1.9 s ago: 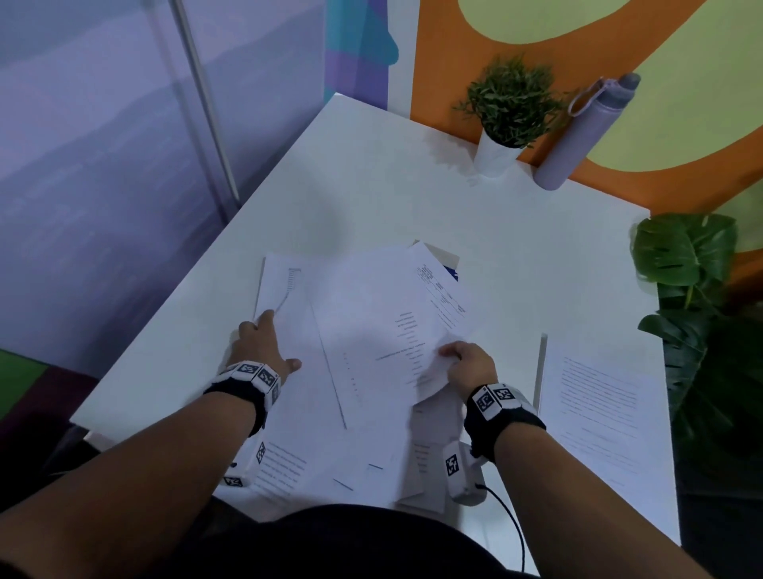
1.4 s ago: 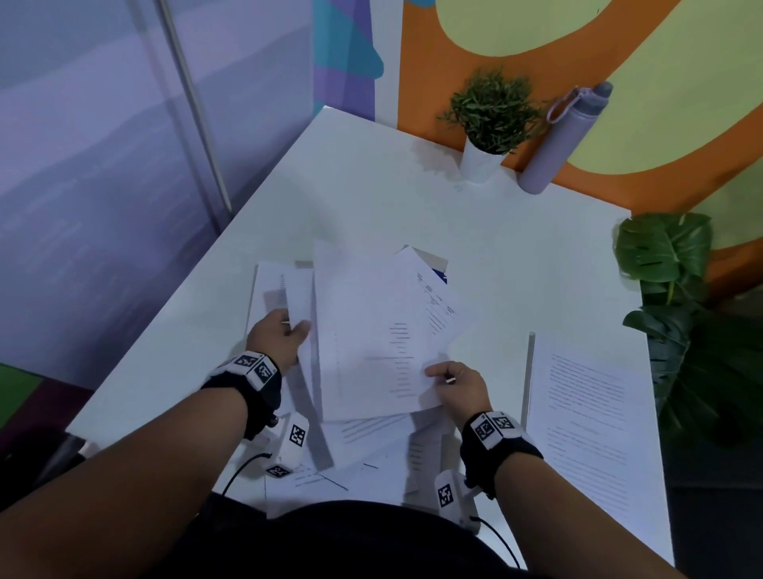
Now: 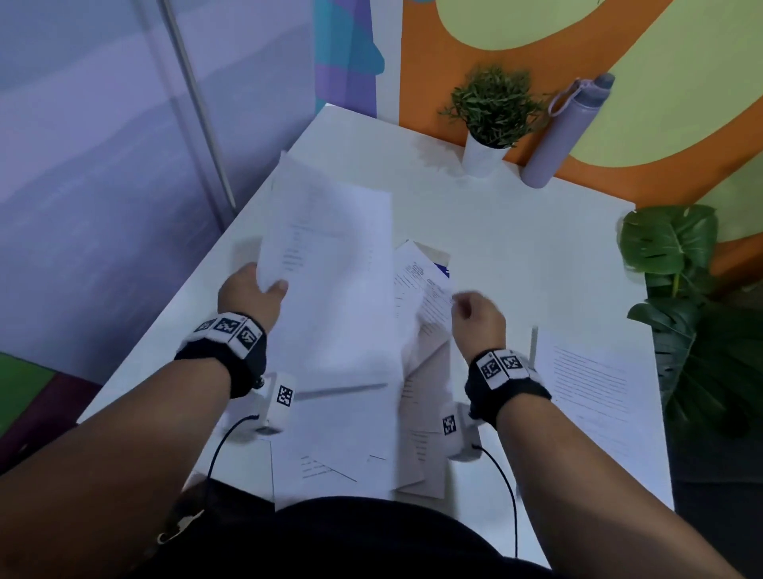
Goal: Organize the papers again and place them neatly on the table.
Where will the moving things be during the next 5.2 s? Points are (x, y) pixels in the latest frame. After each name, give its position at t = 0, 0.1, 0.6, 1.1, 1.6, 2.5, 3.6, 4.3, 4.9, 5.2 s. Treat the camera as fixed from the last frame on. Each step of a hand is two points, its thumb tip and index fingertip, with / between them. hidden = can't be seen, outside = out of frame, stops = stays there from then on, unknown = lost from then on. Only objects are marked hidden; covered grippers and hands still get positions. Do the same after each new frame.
loose printed paper sheets: (340, 316) (335, 339) (344, 350) (353, 346) (365, 345) (397, 371) (383, 298) (383, 324) (411, 363) (414, 377)
left hand: (282, 279)/(269, 277) (273, 316)/(260, 315) (265, 341)/(259, 352) (273, 354)/(270, 350) (245, 339)/(209, 306) (254, 303)/(268, 272) (300, 232)/(290, 207) (329, 279)/(317, 260) (370, 333)/(359, 333) (347, 350)/(326, 337)
right hand: (458, 307)/(453, 297) (436, 340)/(431, 344) (426, 344)/(426, 355) (440, 336)/(441, 336) (505, 335)/(496, 330) (485, 376)/(482, 366) (491, 385)/(477, 368) (490, 390)/(483, 374) (468, 391)/(468, 368) (478, 404)/(470, 379)

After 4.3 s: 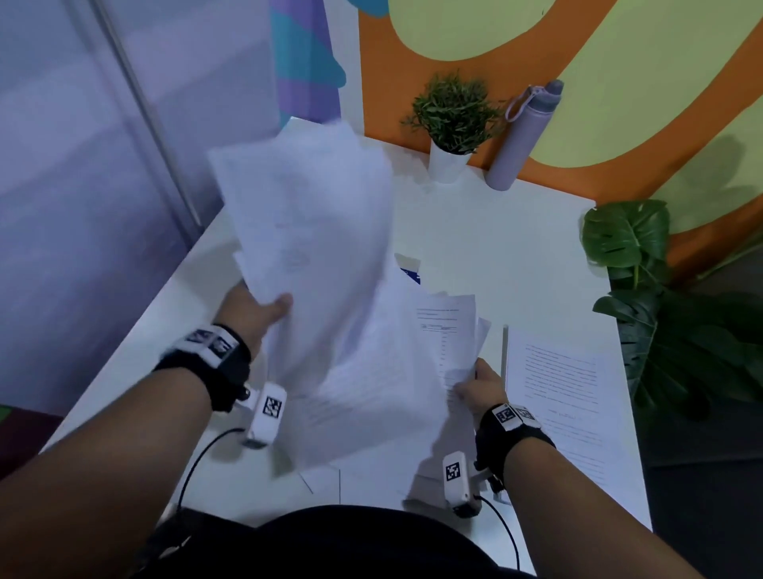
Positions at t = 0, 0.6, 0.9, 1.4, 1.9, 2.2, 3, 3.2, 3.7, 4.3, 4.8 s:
loose printed paper sheets: (352, 334) (383, 371) (388, 384) (425, 376) (380, 380) (399, 288) (405, 284) (396, 284) (391, 293) stops
left hand: (293, 293)/(281, 274) (339, 344)/(330, 345) (319, 363)/(298, 351) (232, 300)/(227, 292) (326, 386)/(319, 368) (345, 324)/(314, 291) (357, 278)/(349, 247) (359, 276)/(351, 252) (353, 249)/(334, 229) (331, 288)/(319, 236) (330, 281)/(335, 253)
right hand: (463, 392)/(455, 376) (441, 395)/(441, 372) (452, 406)/(444, 382) (499, 385)/(491, 368) (420, 376)/(424, 360) (450, 328)/(449, 295) (499, 275)/(515, 205) (484, 284)/(463, 218) (457, 322)/(464, 269) (451, 319)/(452, 288) (439, 312)/(447, 281)

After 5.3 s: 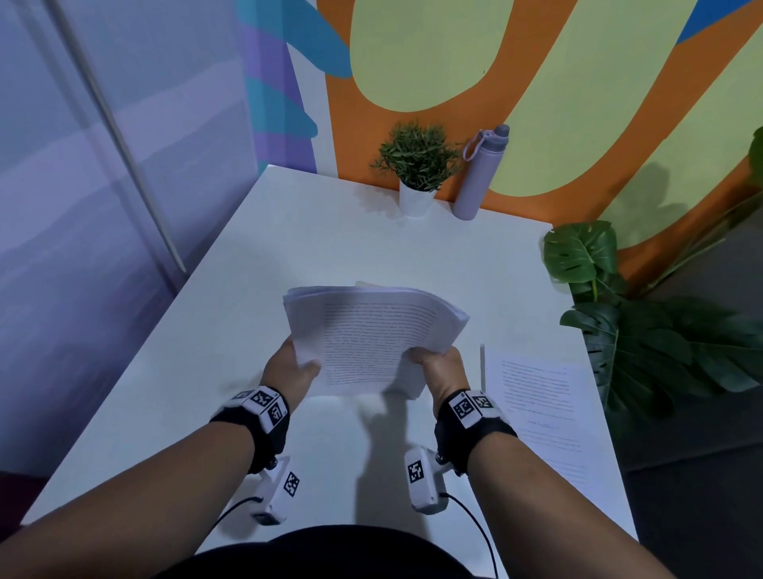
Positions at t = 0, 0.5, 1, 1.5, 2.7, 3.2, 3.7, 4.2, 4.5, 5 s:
loose printed paper sheets: (370, 339) (404, 350) (429, 353) (431, 379) (420, 358) (392, 333) (396, 339) (392, 336) (391, 327) (392, 326)
neat stack of printed papers: (539, 420) (539, 420) (539, 420) (539, 437) hidden hidden hidden hidden hidden hidden
left hand: (317, 360)/(315, 337) (347, 360)/(340, 348) (375, 366)/(371, 345) (383, 388)/(370, 367) (358, 370)/(356, 334) (335, 338)/(333, 313) (326, 275)/(338, 275) (356, 281)/(338, 273) (349, 307)/(339, 283) (351, 295)/(341, 281)
right hand: (405, 355)/(409, 346) (450, 364)/(444, 355) (478, 370)/(470, 358) (562, 466)/(592, 440) (463, 364)/(464, 361) (446, 337)/(449, 328) (469, 319)/(460, 287) (464, 321)/(452, 277) (389, 326)/(369, 277) (377, 321)/(354, 273)

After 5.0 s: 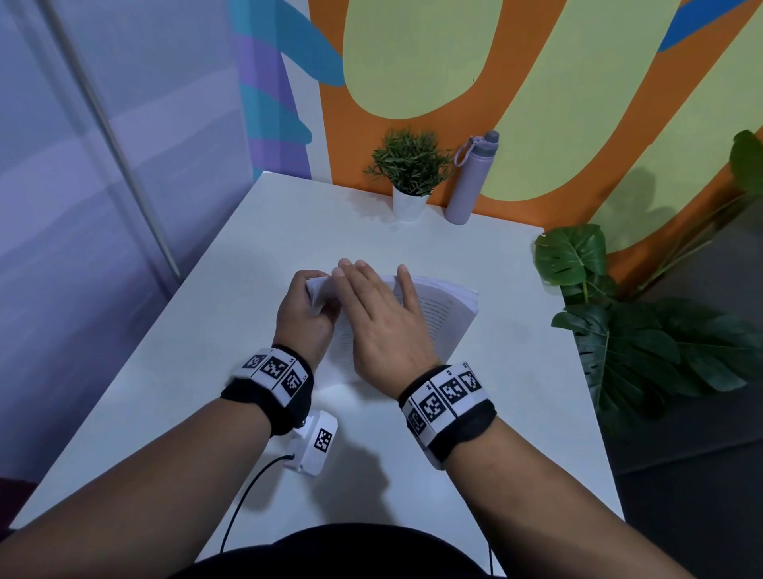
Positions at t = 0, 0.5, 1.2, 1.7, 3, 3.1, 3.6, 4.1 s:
loose printed paper sheets: (381, 325) (383, 329) (385, 331) (386, 332) (398, 291) (396, 291) (380, 273) (405, 281)
left hand: (342, 295)/(331, 281) (342, 281)/(328, 273) (329, 314)/(322, 276) (344, 323)/(332, 291) (348, 346)/(343, 331) (340, 341)/(336, 324) (324, 322)/(318, 304) (341, 316)/(334, 309)
right hand: (366, 320)/(343, 273) (460, 299)/(463, 268) (449, 328)/(463, 281) (435, 335)/(441, 314) (450, 324)/(442, 328) (442, 322)/(441, 334) (434, 326)/(439, 338) (458, 329)/(448, 328)

